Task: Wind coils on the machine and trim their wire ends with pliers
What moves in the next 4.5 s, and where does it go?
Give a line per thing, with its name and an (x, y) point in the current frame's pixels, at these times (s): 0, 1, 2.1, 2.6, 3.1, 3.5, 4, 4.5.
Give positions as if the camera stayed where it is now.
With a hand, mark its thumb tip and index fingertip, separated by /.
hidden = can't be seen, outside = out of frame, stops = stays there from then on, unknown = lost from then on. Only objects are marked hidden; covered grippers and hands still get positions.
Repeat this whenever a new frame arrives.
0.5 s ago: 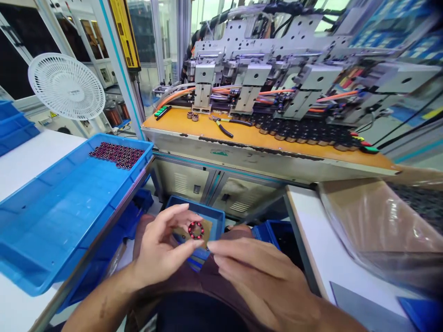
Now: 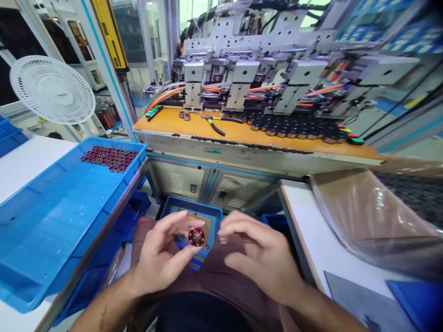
red wire-wound ring coil: (197, 237) (200, 244) (211, 265) (205, 256) (204, 261) (201, 257) stops
left hand: (196, 249)/(185, 213) (198, 260)/(200, 233) (208, 275)/(213, 252) (204, 273)/(207, 248) (204, 279)/(209, 251) (203, 279)/(207, 246) (197, 275)/(203, 247) (201, 275)/(208, 247)
right hand: (218, 263)/(220, 246) (216, 242)/(220, 252) (206, 253)/(204, 244) (213, 245)/(219, 252) (212, 250)/(216, 266) (213, 251)/(219, 268) (215, 260)/(205, 254) (216, 257)/(209, 259)

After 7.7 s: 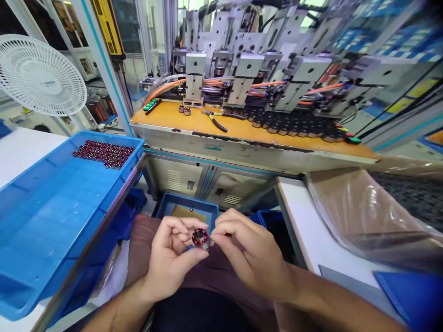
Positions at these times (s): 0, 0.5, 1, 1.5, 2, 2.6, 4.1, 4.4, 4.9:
red wire-wound ring coil: (201, 239) (202, 234) (205, 236) (207, 231) (207, 233) (204, 232) (174, 221) (186, 216) (187, 220)
green and black cutting pliers: (215, 119) (215, 119) (215, 119) (215, 119) (215, 119) (215, 119) (227, 201) (223, 253) (215, 250)
left hand: (205, 253)/(187, 236) (209, 251)/(203, 235) (197, 238)/(199, 229) (214, 248)/(209, 219) (208, 242)/(212, 224) (203, 241)/(213, 232) (176, 229)/(179, 222) (186, 226)/(191, 217) (186, 230)/(192, 222)
right hand: (216, 232)/(214, 242) (210, 237)/(216, 250) (207, 245)/(198, 239) (215, 238)/(212, 231) (218, 239)/(215, 242) (244, 275)/(218, 256) (230, 216)/(220, 196) (233, 293)/(217, 243) (223, 282)/(205, 237)

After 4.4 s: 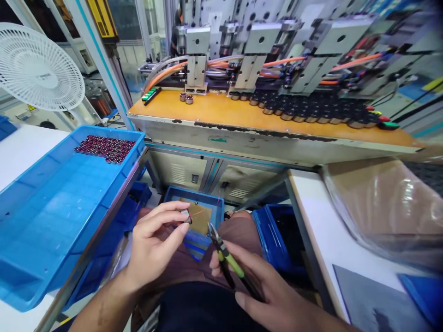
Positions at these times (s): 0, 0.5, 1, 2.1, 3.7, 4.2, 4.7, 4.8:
red wire-wound ring coil: (186, 217) (187, 220) (185, 221) (187, 228) (149, 238) (87, 182) (100, 165) (100, 165)
green and black cutting pliers: (227, 256) (218, 253) (216, 254) (222, 259) (222, 109) (216, 111) stops
left hand: (186, 227)/(191, 218) (187, 231)/(193, 223) (185, 232)/(190, 225) (182, 241)/(174, 230) (149, 242)/(149, 227) (91, 179)/(91, 178) (106, 163)/(103, 162) (107, 163)/(103, 161)
right hand: (238, 297)/(220, 245) (226, 286)/(207, 238) (224, 286)/(208, 238) (240, 297)/(224, 246) (227, 129)/(223, 106) (214, 117)/(220, 113) (216, 113)/(221, 110) (215, 112)/(221, 109)

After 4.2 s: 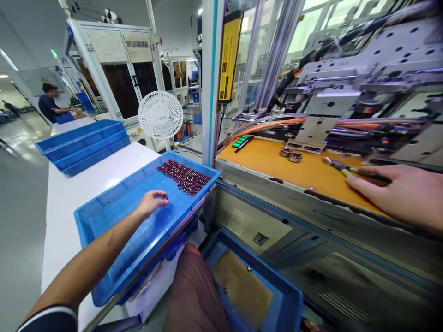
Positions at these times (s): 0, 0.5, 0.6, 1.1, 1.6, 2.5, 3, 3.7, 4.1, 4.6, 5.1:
red wire-wound ring coil: (164, 196) (174, 182) (174, 182) hidden hidden hidden hidden hidden hidden hidden hidden
green and black cutting pliers: (350, 172) (349, 170) (348, 169) (355, 160) (394, 178) stops
copper wire-wound ring coil: (296, 157) (296, 157) (296, 157) (296, 157) (297, 193) outside outside outside outside outside outside
left hand: (168, 195)/(167, 193) (179, 182)/(177, 179) (179, 182)/(177, 179) (225, 158)/(220, 142) (308, 150)/(300, 144) outside outside outside outside outside outside
right hand: (342, 179)/(353, 173) (350, 176)/(359, 172) (351, 175)/(359, 171) (350, 166)/(356, 163) (416, 147)/(422, 140) outside outside outside outside outside outside

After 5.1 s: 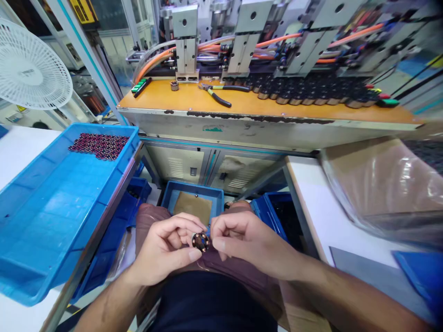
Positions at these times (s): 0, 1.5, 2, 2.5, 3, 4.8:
copper wire-wound ring coil: (201, 243) (202, 248) (198, 249) (196, 250) (197, 259) (199, 264)
left hand: (202, 255)/(203, 235) (202, 264)/(205, 239) (198, 267)/(202, 235) (200, 276)/(201, 240) (195, 281)/(203, 248) (183, 266)/(205, 259)
right hand: (210, 245)/(222, 251) (207, 238)/(212, 248) (210, 241)/(213, 255) (211, 246)/(216, 260) (215, 261)/(206, 258) unknown

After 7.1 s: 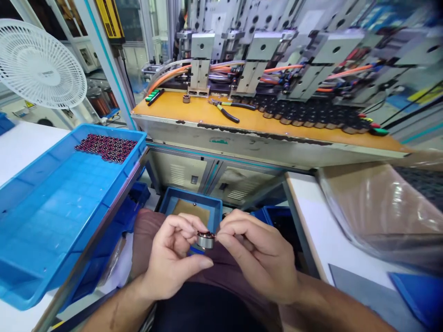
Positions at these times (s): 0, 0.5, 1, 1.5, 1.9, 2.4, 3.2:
copper wire-wound ring coil: (206, 240) (210, 245) (204, 235) (211, 240) (215, 245) (220, 236) (214, 236)
left hand: (213, 265)/(193, 236) (210, 265)/(207, 230) (206, 251)/(199, 230) (211, 265)/(211, 237) (203, 254)/(212, 254) (187, 220)/(184, 212) (217, 248)/(216, 228)
right hand: (222, 235)/(220, 243) (223, 237)/(222, 247) (210, 242)/(218, 258) (219, 254)/(202, 239) (227, 263)/(207, 241) (222, 235)/(223, 233) (228, 242)/(225, 247)

